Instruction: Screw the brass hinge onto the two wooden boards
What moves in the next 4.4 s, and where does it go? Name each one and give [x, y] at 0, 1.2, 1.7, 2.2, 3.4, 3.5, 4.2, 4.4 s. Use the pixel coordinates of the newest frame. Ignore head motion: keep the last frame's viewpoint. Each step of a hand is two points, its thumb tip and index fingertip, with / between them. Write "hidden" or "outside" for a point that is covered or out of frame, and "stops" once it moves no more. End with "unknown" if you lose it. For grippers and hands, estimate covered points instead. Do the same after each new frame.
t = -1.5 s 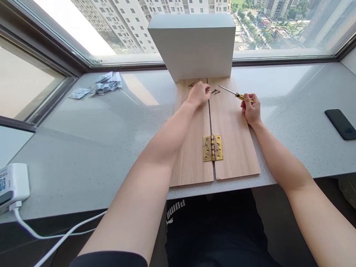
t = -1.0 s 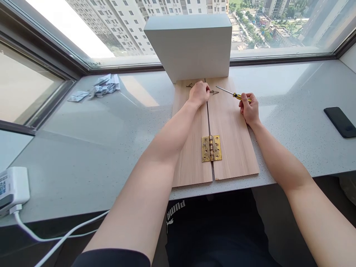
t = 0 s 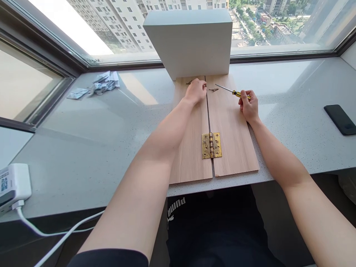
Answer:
yellow and black screwdriver: [233, 92] [235, 93] [235, 91] [235, 91] [204, 134] [205, 132] [200, 135] [201, 134]
small metal screw: hidden [204, 129] [208, 145] [208, 146] stops
left hand: [205, 90]/[208, 86] [202, 128]/[207, 127] [207, 145]/[207, 146] [208, 147]/[206, 149] [210, 147]/[209, 143] [210, 147]/[209, 144] stops
right hand: [242, 88]/[243, 97] [243, 88]/[245, 97] [243, 86]/[246, 95] [243, 87]/[245, 95] [204, 129]/[207, 129] [205, 127]/[207, 128] [205, 133]/[197, 132] [194, 139]/[206, 132]

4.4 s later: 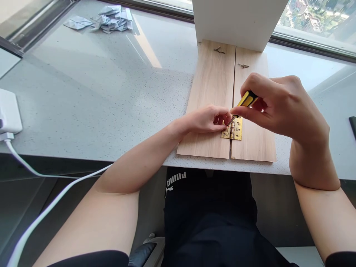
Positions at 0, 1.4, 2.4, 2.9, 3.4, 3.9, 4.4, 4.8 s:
yellow and black screwdriver: [239, 108] [236, 107] [235, 111] [227, 109] [231, 115] [238, 111] [225, 110] [235, 114]
left hand: [226, 127]/[227, 127] [221, 106]/[222, 104] [223, 112]/[221, 110] [224, 114]/[219, 110] unknown
right hand: [232, 110]/[243, 106] [225, 106]/[223, 100] [238, 101]/[214, 86] [225, 110]/[200, 88] [223, 114]/[205, 104] [225, 113]/[215, 100] [225, 110]/[205, 106] [219, 110]/[222, 111]

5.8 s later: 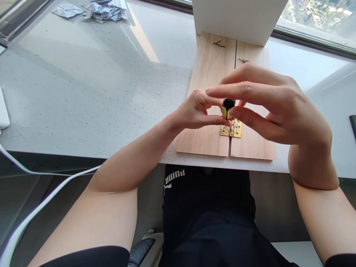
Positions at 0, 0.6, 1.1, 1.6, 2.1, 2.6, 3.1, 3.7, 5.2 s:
yellow and black screwdriver: [227, 111] [224, 109] [221, 112] [226, 103] [212, 102] [224, 101] [230, 107] [222, 106] [234, 108]
left hand: [236, 128]/[222, 116] [231, 126]/[224, 117] [225, 128]/[220, 126] [254, 118]/[234, 116] [236, 113]/[217, 105] [243, 111]/[230, 110] [267, 112]/[231, 117] [241, 124]/[226, 110] [212, 89]/[201, 71]
right hand: [230, 110]/[204, 108] [210, 109]/[210, 109] [220, 110]/[210, 110] [213, 103]/[230, 103] [210, 98]/[206, 99] [226, 97]/[214, 95] [229, 109]/[235, 105] [229, 104]/[216, 110] [221, 91]/[232, 96]

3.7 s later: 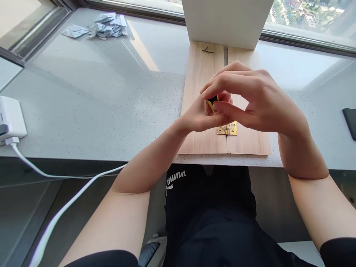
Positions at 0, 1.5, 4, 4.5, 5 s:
yellow and black screwdriver: [212, 105] [224, 107] [225, 121] [220, 120] [226, 119]
left hand: [232, 121]/[218, 109] [207, 92]/[196, 75] [216, 84]/[202, 77] [217, 85]/[200, 75] [210, 91]/[201, 77]
right hand: [216, 102]/[205, 108] [210, 91]/[222, 96] [216, 116]/[250, 120] [212, 113]/[240, 119] [228, 117]/[231, 113]

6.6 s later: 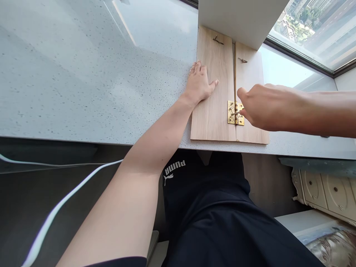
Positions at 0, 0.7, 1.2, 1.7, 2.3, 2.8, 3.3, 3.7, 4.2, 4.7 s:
right hand: [243, 114]/[243, 111] [242, 110]/[251, 117] [239, 103]/[252, 116] [243, 110]/[245, 105] [245, 106]/[254, 112] [246, 105]/[247, 110] [238, 108]/[253, 107] [254, 117]/[255, 114] unknown

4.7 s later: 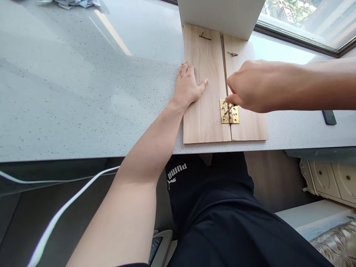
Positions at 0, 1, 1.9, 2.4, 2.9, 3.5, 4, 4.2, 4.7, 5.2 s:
yellow and black screwdriver: [233, 106] [231, 110] [233, 107] hidden hidden [231, 108] [257, 56] [258, 63] [251, 69] [250, 70]
right hand: [226, 101]/[243, 100] [231, 108]/[224, 98] [224, 113]/[231, 101] [220, 114]/[244, 108] [218, 123]/[231, 113] [222, 114]/[236, 106] [279, 30]/[274, 49] [270, 58]/[265, 67] [260, 68]/[258, 74] [259, 68]/[257, 74]

